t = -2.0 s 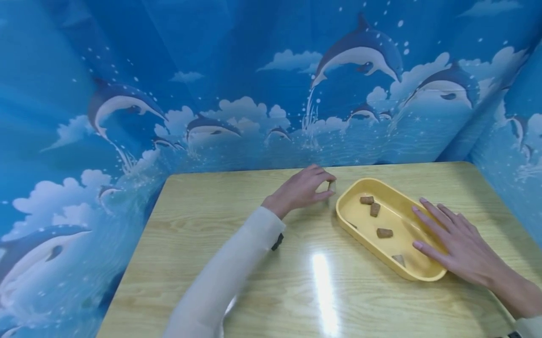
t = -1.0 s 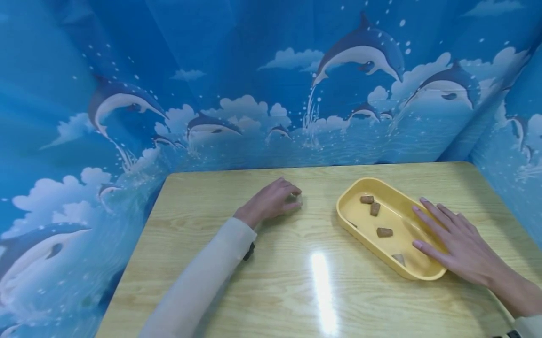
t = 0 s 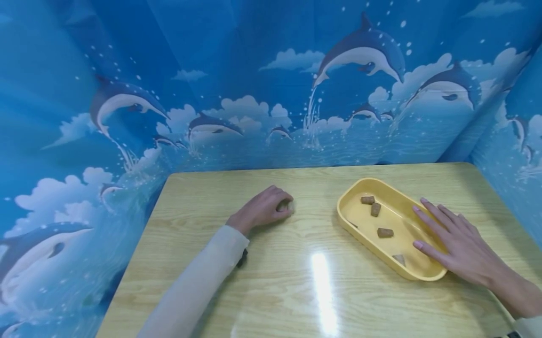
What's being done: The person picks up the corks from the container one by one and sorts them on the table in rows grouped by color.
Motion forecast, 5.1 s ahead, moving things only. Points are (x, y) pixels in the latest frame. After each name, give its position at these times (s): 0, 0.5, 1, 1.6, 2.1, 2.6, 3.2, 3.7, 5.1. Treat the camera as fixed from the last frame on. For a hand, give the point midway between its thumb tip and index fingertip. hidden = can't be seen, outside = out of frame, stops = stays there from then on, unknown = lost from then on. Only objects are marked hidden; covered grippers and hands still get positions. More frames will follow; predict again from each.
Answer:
left hand: (292, 207) (293, 209) (293, 209) (293, 210) (295, 209) (303, 202) (331, 202) (352, 209) (400, 248)

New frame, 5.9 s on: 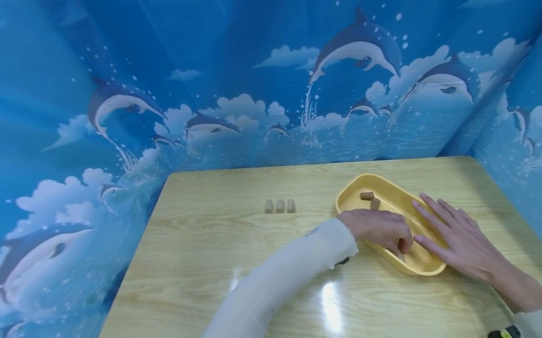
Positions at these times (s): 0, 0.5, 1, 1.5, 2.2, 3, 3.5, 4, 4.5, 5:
pale beige cork: (401, 255) (399, 252) (395, 236) (397, 237) (396, 232) (377, 216) (359, 206) (339, 197) (321, 196) (311, 200)
left hand: (401, 258) (397, 253) (398, 242) (393, 241) (396, 236) (379, 218) (363, 207) (342, 198) (323, 197) (312, 200)

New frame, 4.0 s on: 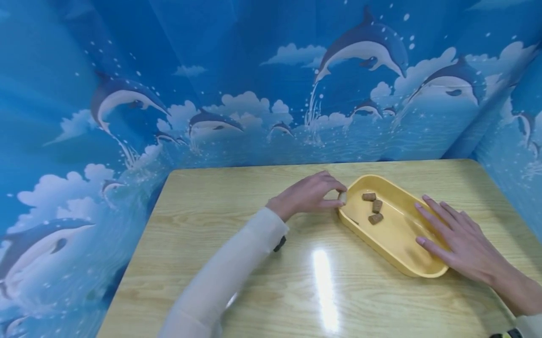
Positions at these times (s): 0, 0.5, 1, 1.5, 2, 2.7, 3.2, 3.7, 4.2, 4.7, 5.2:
pale beige cork: (342, 197) (324, 196) (313, 200) (308, 203) (306, 203) stops
left hand: (345, 199) (326, 197) (314, 200) (310, 204) (308, 204) (306, 205) (306, 205) (306, 206) (306, 206) (310, 204) (321, 196)

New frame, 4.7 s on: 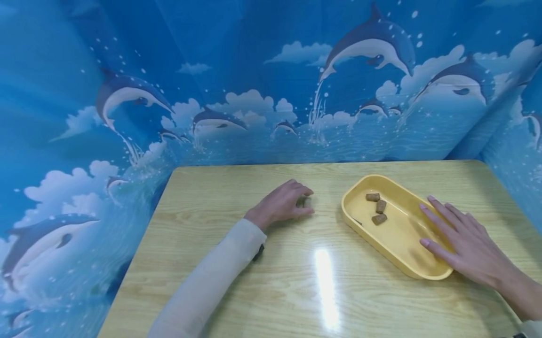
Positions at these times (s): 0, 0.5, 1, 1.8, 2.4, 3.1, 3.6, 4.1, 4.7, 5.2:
brown cork: (379, 219) (379, 219) (379, 219) (379, 219) (379, 219) (379, 219) (380, 218) (381, 219) (384, 217) (376, 208)
left hand: (313, 203) (324, 196) (339, 191) (364, 201) (382, 211) (387, 219) (378, 221) (383, 222) (386, 222) (377, 212)

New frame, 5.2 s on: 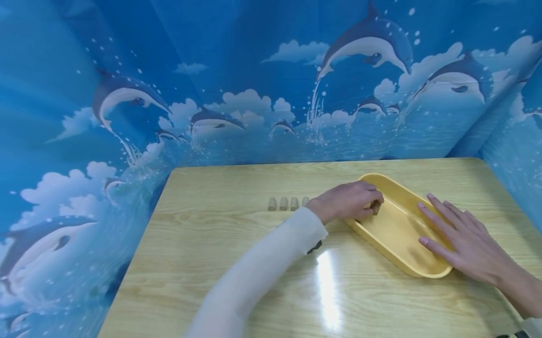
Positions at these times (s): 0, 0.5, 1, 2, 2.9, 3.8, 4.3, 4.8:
brown cork: (375, 207) (362, 200) (347, 198) (318, 203) (289, 213) (274, 221) (271, 222) (270, 224)
left hand: (376, 211) (364, 201) (350, 200) (320, 204) (289, 215) (274, 221) (271, 223) (270, 224)

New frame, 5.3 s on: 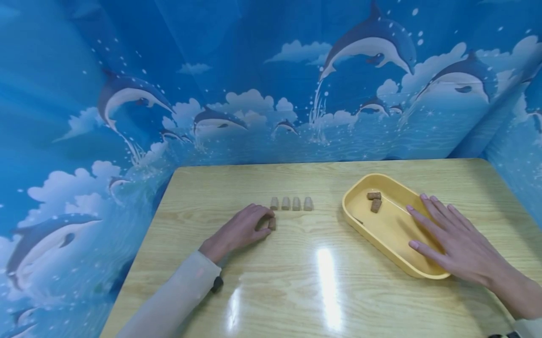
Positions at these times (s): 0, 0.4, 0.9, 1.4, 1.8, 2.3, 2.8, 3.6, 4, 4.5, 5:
brown cork: (375, 206) (375, 206) (375, 206) (375, 206) (375, 206) (375, 206) (375, 206) (375, 206) (377, 204) (371, 215) (370, 216)
left hand: (272, 224) (272, 224) (275, 220) (296, 208) (322, 201) (349, 202) (363, 213) (361, 221) (360, 222) (368, 221) (370, 224)

